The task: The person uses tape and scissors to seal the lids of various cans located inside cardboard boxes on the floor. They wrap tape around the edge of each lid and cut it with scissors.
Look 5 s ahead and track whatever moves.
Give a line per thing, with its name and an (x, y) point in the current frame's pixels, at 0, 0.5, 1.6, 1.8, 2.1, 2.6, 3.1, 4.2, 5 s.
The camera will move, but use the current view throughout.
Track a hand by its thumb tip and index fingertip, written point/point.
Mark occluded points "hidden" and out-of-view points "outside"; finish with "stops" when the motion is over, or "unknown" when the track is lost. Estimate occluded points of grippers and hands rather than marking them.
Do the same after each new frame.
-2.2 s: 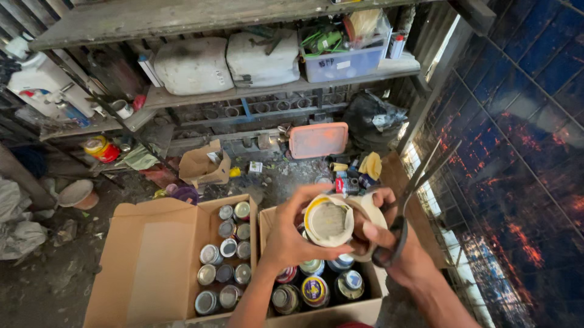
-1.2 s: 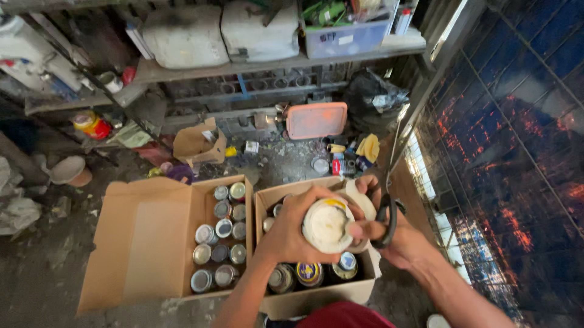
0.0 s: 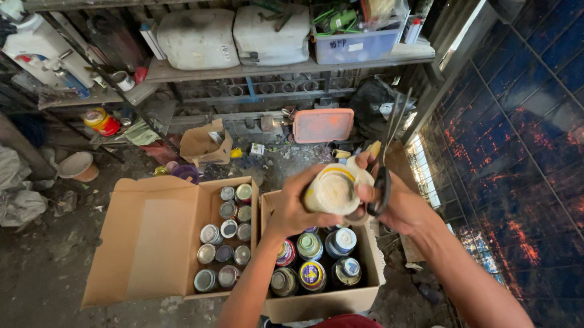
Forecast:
black-handled scissors: (383, 159) (391, 163) (390, 173) (385, 169) (383, 161) (377, 155) (378, 160) (400, 177) (372, 165)
roll of masking tape: (360, 187) (359, 191) (364, 193) (362, 196) (359, 185) (355, 176) (352, 174) (368, 194) (352, 171)
yellow can with cream lid: (333, 190) (334, 185) (343, 187) (340, 195) (340, 190) (340, 186) (337, 190) (341, 190) (324, 169)
left hand: (343, 224)/(338, 172) (336, 232)/(332, 175) (358, 223)/(339, 173) (353, 228)/(346, 179) (355, 220)/(342, 182) (349, 224)/(323, 165) (350, 238)/(329, 171) (358, 233)/(329, 179) (345, 215)/(323, 158)
right hand: (359, 190)/(361, 169) (361, 179)/(363, 166) (359, 184)/(367, 175) (352, 196)/(363, 178) (351, 181)/(359, 172) (340, 197)/(359, 171) (336, 199)/(360, 171) (360, 218)/(374, 186) (343, 190)/(358, 169)

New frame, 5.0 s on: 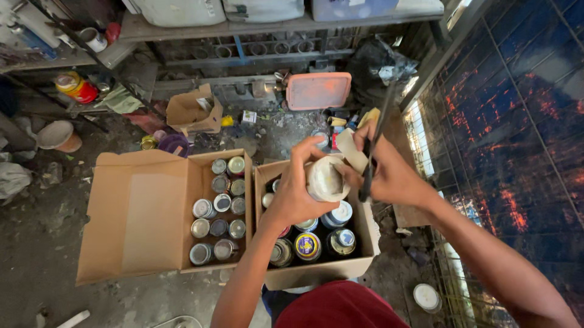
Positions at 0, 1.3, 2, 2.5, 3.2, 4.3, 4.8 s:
black-handled scissors: (374, 146) (373, 206) (333, 216) (309, 220) (274, 164) (351, 153) (323, 137)
roll of masking tape: (351, 152) (361, 198) (319, 213) (294, 217) (250, 167) (339, 126) (332, 109)
yellow can with cream lid: (328, 179) (300, 169) (310, 173) stops
yellow and red can with grey lid: (220, 183) (220, 183) (220, 183) (176, 170) (104, 145) (289, 16) (253, 47)
left hand: (343, 199)/(320, 138) (308, 178)/(300, 160) (260, 195)/(259, 183) (233, 188)/(216, 178) (201, 168)/(197, 159) (319, 151)/(279, 122) (308, 133)/(264, 107)
right hand: (341, 173)/(358, 150) (347, 201)/(365, 199) (311, 221)/(324, 210) (288, 228)/(301, 215) (245, 173)/(263, 158) (365, 163)/(342, 130) (350, 148)/(334, 112)

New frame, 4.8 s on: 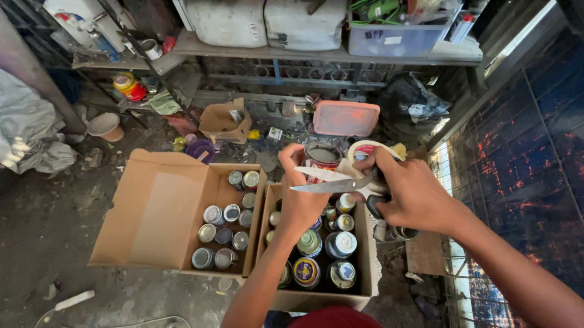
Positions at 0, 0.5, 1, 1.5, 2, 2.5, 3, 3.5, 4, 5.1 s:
black-handled scissors: (354, 184) (346, 179) (342, 199) (334, 197) (350, 190) (369, 170) (361, 167) (367, 159) (368, 163) (384, 174)
roll of masking tape: (367, 159) (360, 157) (369, 168) (372, 170) (364, 171) (390, 180) (381, 163) (390, 160) (384, 168) (393, 171)
yellow and red can with grey lid: (322, 164) (307, 174) (298, 184) (295, 203) (309, 208) (308, 214) (310, 213) (309, 219) (300, 221) (305, 206)
left hand: (339, 177)/(303, 147) (333, 172)/(299, 147) (336, 183)/(298, 152) (335, 188)/(298, 159) (333, 188)/(307, 164) (335, 197)/(310, 160) (325, 186)/(320, 155) (331, 199)/(326, 166) (322, 200)/(323, 171) (323, 190)/(320, 165)
right hand: (378, 199)/(368, 163) (376, 196)/(364, 158) (386, 214)/(363, 166) (366, 221)/(360, 171) (400, 217)/(387, 172) (395, 202)/(400, 168) (392, 192)/(395, 150) (398, 186)/(408, 147) (388, 186)/(402, 150) (404, 204)/(416, 160)

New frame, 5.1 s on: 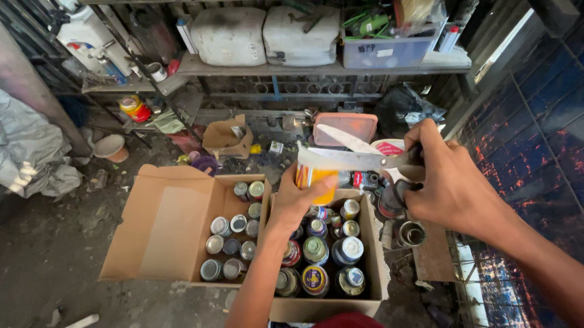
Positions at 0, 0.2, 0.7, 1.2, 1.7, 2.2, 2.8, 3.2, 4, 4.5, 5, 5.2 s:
black-handled scissors: (383, 161) (384, 165) (392, 160) (373, 157) (393, 164) (392, 172) (378, 158) (376, 155) (387, 151) (385, 150) (392, 154) (391, 150)
roll of masking tape: (391, 158) (393, 154) (407, 165) (393, 144) (405, 157) (405, 155) (394, 150) (390, 142) (394, 142) (400, 142) (397, 143) (402, 137)
yellow and red can with grey lid: (318, 178) (319, 180) (317, 171) (326, 180) (336, 176) (332, 172) (333, 166) (336, 166) (326, 167) (334, 165) (334, 163) (337, 161)
left hand: (329, 182)/(324, 163) (334, 187)/(328, 165) (323, 179)/(325, 158) (333, 191)/(338, 168) (338, 195)/(337, 160) (357, 195)/(347, 164) (349, 182)/(339, 151) (357, 182)/(346, 151) (344, 180)/(335, 152) (338, 183)/(338, 155) (354, 172)/(342, 143) (356, 172)/(346, 147)
right hand: (403, 187)/(411, 146) (408, 190)/(414, 148) (405, 187)/(413, 149) (400, 179)/(409, 140) (413, 186)/(422, 144) (421, 197)/(425, 152) (407, 179)/(410, 141) (407, 172)/(411, 133) (412, 172)/(420, 132) (414, 170)/(424, 131) (418, 179)/(423, 138) (417, 175)/(425, 132)

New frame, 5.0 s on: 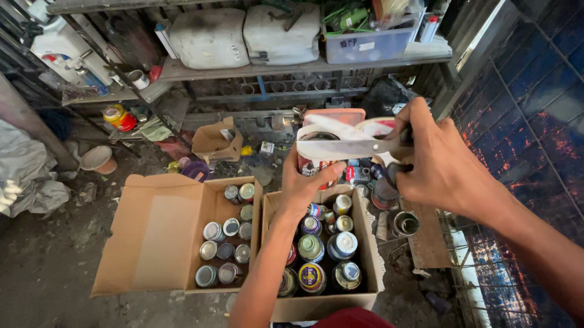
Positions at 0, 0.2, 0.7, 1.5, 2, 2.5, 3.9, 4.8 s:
black-handled scissors: (376, 147) (374, 142) (374, 142) (364, 155) (372, 143) (437, 137) (370, 154) (365, 153)
roll of masking tape: (380, 135) (385, 129) (378, 133) (377, 139) (377, 158) (351, 193) (330, 176) (324, 174)
yellow and red can with grey lid: (319, 159) (323, 157) (322, 162) (321, 158) (323, 152) (323, 139) (325, 127) (324, 123)
left hand: (340, 167)/(327, 138) (342, 167)/(331, 142) (337, 170)/(335, 147) (337, 164)/(332, 140) (346, 164)/(311, 105) (343, 167)/(331, 81) (336, 156)/(346, 68) (337, 153)/(347, 64)
right hand: (403, 170)/(405, 129) (402, 165)/(407, 122) (396, 161)/(407, 122) (389, 173)/(398, 131) (381, 167)/(402, 129) (411, 168)/(426, 107) (388, 190)/(404, 143) (390, 182)/(396, 134)

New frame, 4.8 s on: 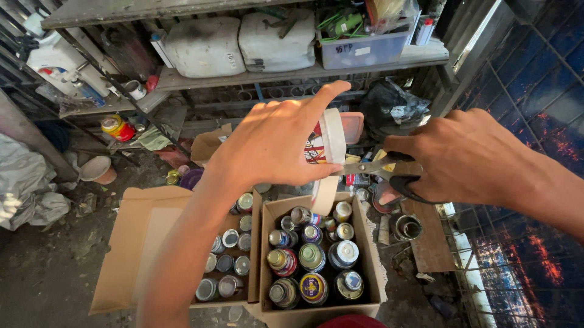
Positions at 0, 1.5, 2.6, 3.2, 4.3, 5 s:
black-handled scissors: (365, 168) (417, 185) (402, 169) (394, 181) (409, 181) (388, 182)
roll of masking tape: (324, 194) (375, 168) (352, 174) (351, 183) (363, 192) (352, 192)
yellow and red can with grey lid: (322, 141) (307, 154) (317, 191) (324, 211) (324, 208) (323, 206)
left hand: (336, 171)/(343, 80) (330, 174)/(316, 120) (347, 209)/(286, 150) (349, 235)/(308, 161) (339, 237)/(318, 186) (322, 241)/(312, 185)
right hand: (392, 198)/(396, 146) (367, 173)/(392, 172) (334, 211)/(373, 164) (350, 216)/(371, 173) (350, 226)/(376, 184) (353, 210)/(363, 181)

